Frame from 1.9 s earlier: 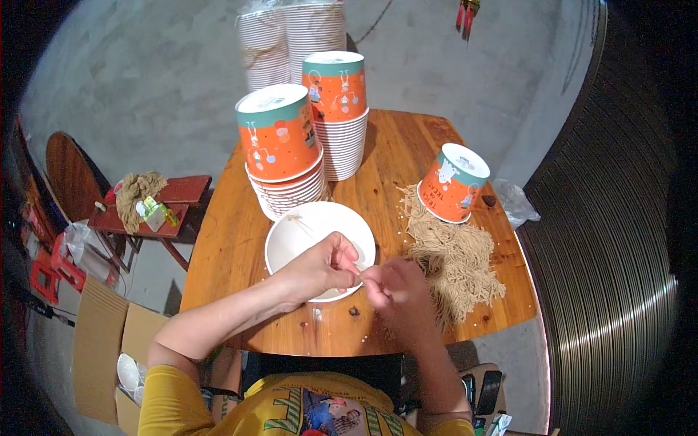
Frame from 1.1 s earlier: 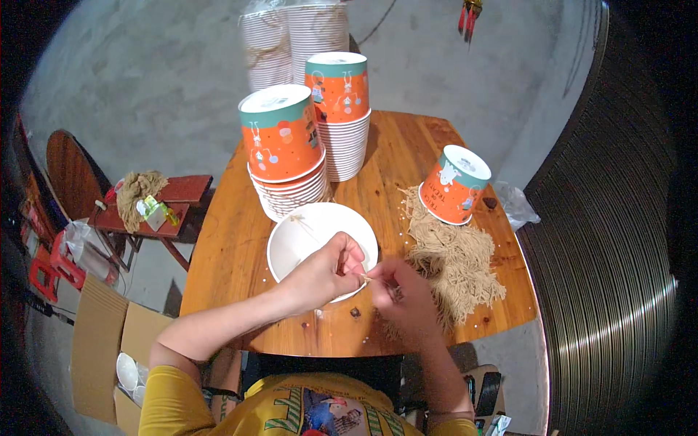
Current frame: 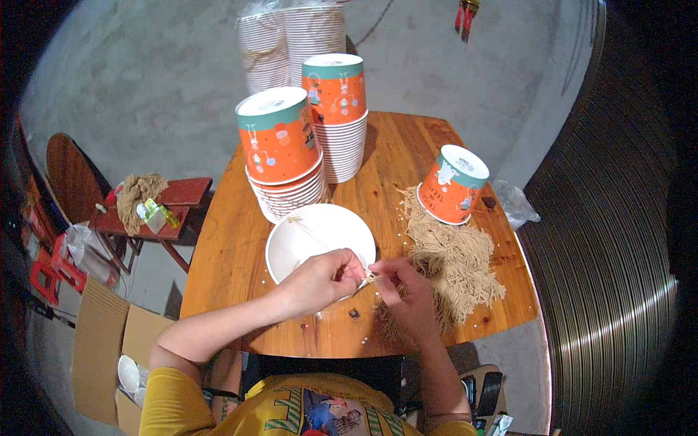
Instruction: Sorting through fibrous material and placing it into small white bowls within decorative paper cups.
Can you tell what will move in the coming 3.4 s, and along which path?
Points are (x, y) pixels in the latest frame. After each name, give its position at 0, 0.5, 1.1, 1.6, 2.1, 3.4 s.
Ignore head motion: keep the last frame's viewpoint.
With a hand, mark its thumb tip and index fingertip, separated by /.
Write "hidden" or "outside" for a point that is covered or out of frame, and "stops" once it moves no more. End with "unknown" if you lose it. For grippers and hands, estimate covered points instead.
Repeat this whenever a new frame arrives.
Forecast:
orange paper bucket with white inside: (320, 249) (320, 249) (331, 254) (329, 251) (335, 255) (277, 127)
piece of jute twine: (368, 278) (369, 282) (369, 273) (343, 236) (353, 230) (328, 178)
left hand: (354, 283)/(356, 279) (353, 281)/(350, 277) (337, 315)/(331, 302) (332, 280)/(320, 284) (333, 308)/(322, 302) (252, 122)/(239, 87)
right hand: (379, 279)/(378, 272) (376, 287)/(378, 281) (385, 275)/(387, 267) (339, 271)/(339, 263) (348, 254)/(352, 254) (362, 159)/(371, 148)

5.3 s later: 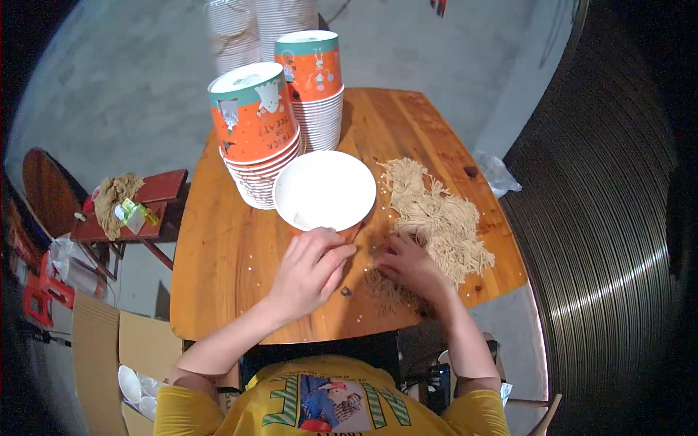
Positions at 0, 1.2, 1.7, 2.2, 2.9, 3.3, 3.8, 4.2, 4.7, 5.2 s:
orange paper bucket with white inside: (325, 196) (325, 196) (325, 196) (325, 196) (325, 196) (321, 194) (307, 234) (308, 239) (308, 235) (304, 227)
orange paper bucket with white inside: (325, 196) (325, 196) (325, 196) (325, 196) (325, 196) (321, 194) (307, 234) (308, 239) (308, 235) (304, 227)
piece of jute twine: hidden hidden hidden (362, 269) (346, 271) (370, 257) (332, 232) (344, 242) (342, 250) (340, 258)
left hand: (341, 264)/(351, 248) (343, 283)/(348, 272) (353, 277)/(358, 262) (358, 278)/(356, 280) (330, 265)/(321, 262) (344, 226)/(348, 207) (296, 221)/(307, 206) (312, 246)/(322, 229) (316, 259)/(327, 240) (325, 265)/(338, 237)
right hand: (386, 265)/(385, 259) (386, 276)/(390, 272) (386, 272)/(389, 267) (371, 270)/(373, 263) (354, 276)/(359, 278) (368, 259)/(370, 257) (349, 246)/(350, 244) (350, 246)/(355, 246) (348, 254)/(354, 254) (346, 258)/(351, 258)

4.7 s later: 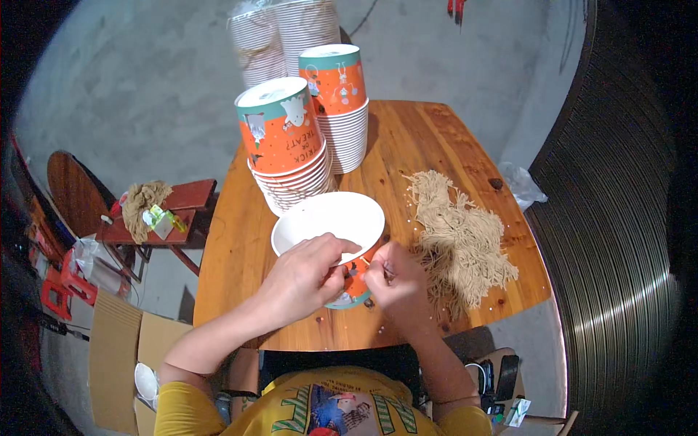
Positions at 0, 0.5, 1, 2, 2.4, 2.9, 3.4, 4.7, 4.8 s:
orange paper bucket with white inside: (333, 246) (330, 238) (327, 240) (316, 243) (322, 245) stops
orange paper bucket with white inside: (333, 246) (330, 238) (327, 240) (316, 243) (322, 245) stops
piece of jute twine: (366, 262) (365, 270) (365, 262) (339, 288) (355, 249) (363, 243) (360, 240) (381, 240) (377, 249)
left hand: (340, 270)/(351, 252) (349, 276)/(363, 249) (360, 264)/(358, 260) (351, 244)/(347, 247) (357, 236)/(355, 238) (360, 244)/(358, 239) (364, 253)/(367, 256) (370, 261)/(374, 251) (372, 260)/(374, 251)
right hand: (372, 266)/(378, 266) (370, 270)/(375, 270) (370, 266)/(374, 268) (334, 314)/(338, 307) (356, 249)/(362, 249) (371, 238)/(373, 238) (364, 203)/(356, 204) (388, 255)/(392, 245) (387, 257)/(389, 244)

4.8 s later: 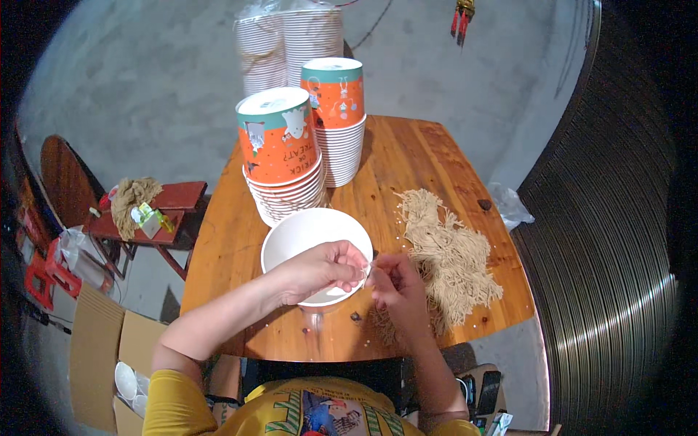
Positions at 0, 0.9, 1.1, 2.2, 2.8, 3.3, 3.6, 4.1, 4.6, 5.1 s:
right hand: (376, 273)/(379, 260) (372, 276)/(377, 275) (370, 275)/(375, 274) (386, 274)/(387, 266) (366, 279)/(373, 274) (366, 280)/(374, 281) (366, 276)/(372, 276) (365, 275)/(370, 277) (362, 280)/(370, 277) (370, 272)/(373, 272)

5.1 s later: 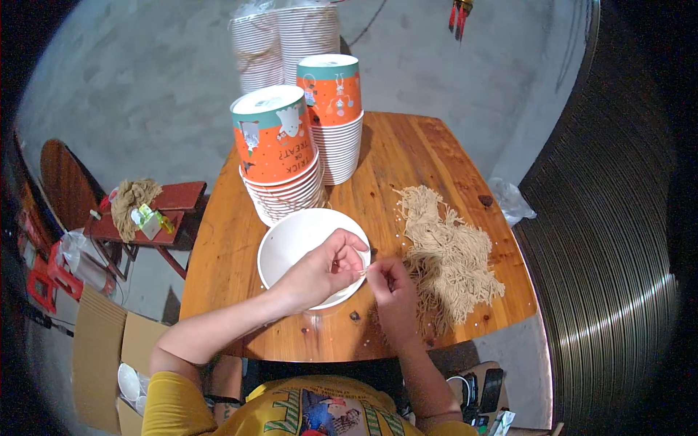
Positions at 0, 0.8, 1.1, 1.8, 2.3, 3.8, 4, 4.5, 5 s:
piece of jute twine: (364, 271) (368, 272) (366, 274) (366, 275) (363, 278) (368, 281) (367, 282) (372, 282) (375, 289)
left hand: (359, 274)/(363, 254) (361, 274)/(364, 255) (361, 275)/(364, 255) (359, 275)/(362, 256) (356, 281)/(354, 277) (356, 279)/(355, 278) (355, 278)/(353, 275) (362, 277)/(359, 276) (352, 312)/(340, 296)
right hand: (368, 271)/(371, 271) (371, 273)/(374, 268) (374, 279)/(376, 272) (372, 277)/(376, 274) (372, 274)/(376, 275) (378, 285)/(381, 281) (382, 287)/(384, 281) (370, 285)/(376, 280) (394, 297)/(399, 293)

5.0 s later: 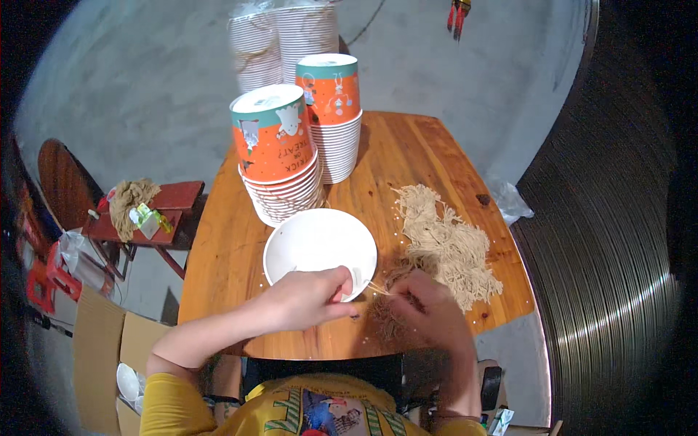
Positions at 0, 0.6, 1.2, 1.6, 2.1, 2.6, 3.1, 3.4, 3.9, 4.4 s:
orange paper bucket with white inside: (320, 257) (320, 258) (320, 253) (322, 252) (313, 266) (295, 259) (291, 252) (282, 252) stops
orange paper bucket with white inside: (320, 257) (320, 258) (320, 253) (322, 252) (313, 266) (295, 259) (291, 252) (282, 252) stops
piece of jute twine: (376, 288) (314, 278) (316, 263) (309, 269) (350, 243) (351, 250) (334, 247) (315, 245) (315, 245) (322, 250)
left hand: (353, 310)/(341, 294) (312, 289)/(300, 287) (304, 287)/(297, 286) (303, 305)/(303, 294) (261, 276)/(263, 270) (249, 254)/(254, 247) (317, 291)/(325, 267) (292, 287)/(306, 262) (290, 287)/(306, 260) (300, 292)/(316, 264)
right hand: (395, 296)/(400, 292) (320, 268)/(329, 266) (327, 253)/(337, 253) (326, 250)/(335, 249) (407, 231)/(396, 228) (456, 260)/(456, 246) (369, 282)/(366, 293) (332, 287)/(327, 282) (332, 289)/(334, 289) (329, 287)/(332, 287)

